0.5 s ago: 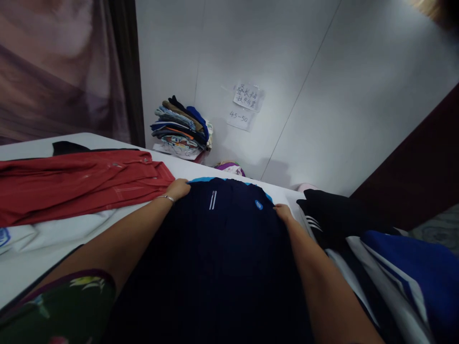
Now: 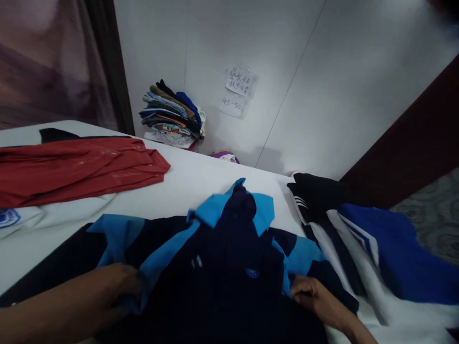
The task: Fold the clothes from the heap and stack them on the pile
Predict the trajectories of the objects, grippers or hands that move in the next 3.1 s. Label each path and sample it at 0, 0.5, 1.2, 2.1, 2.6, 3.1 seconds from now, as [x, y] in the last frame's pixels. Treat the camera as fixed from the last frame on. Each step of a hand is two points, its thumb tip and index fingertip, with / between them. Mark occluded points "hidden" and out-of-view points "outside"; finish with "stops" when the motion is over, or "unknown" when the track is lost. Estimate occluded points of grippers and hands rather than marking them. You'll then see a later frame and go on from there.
navy jacket with light blue sleeve panels: [222, 291] [223, 302] [223, 236] [218, 272] [221, 278] [218, 269]
right hand: [295, 298]/[297, 305] [265, 215]/[263, 221] [283, 132]/[286, 131] [294, 279]/[287, 264] [308, 295]/[301, 275] [325, 259]/[324, 243]

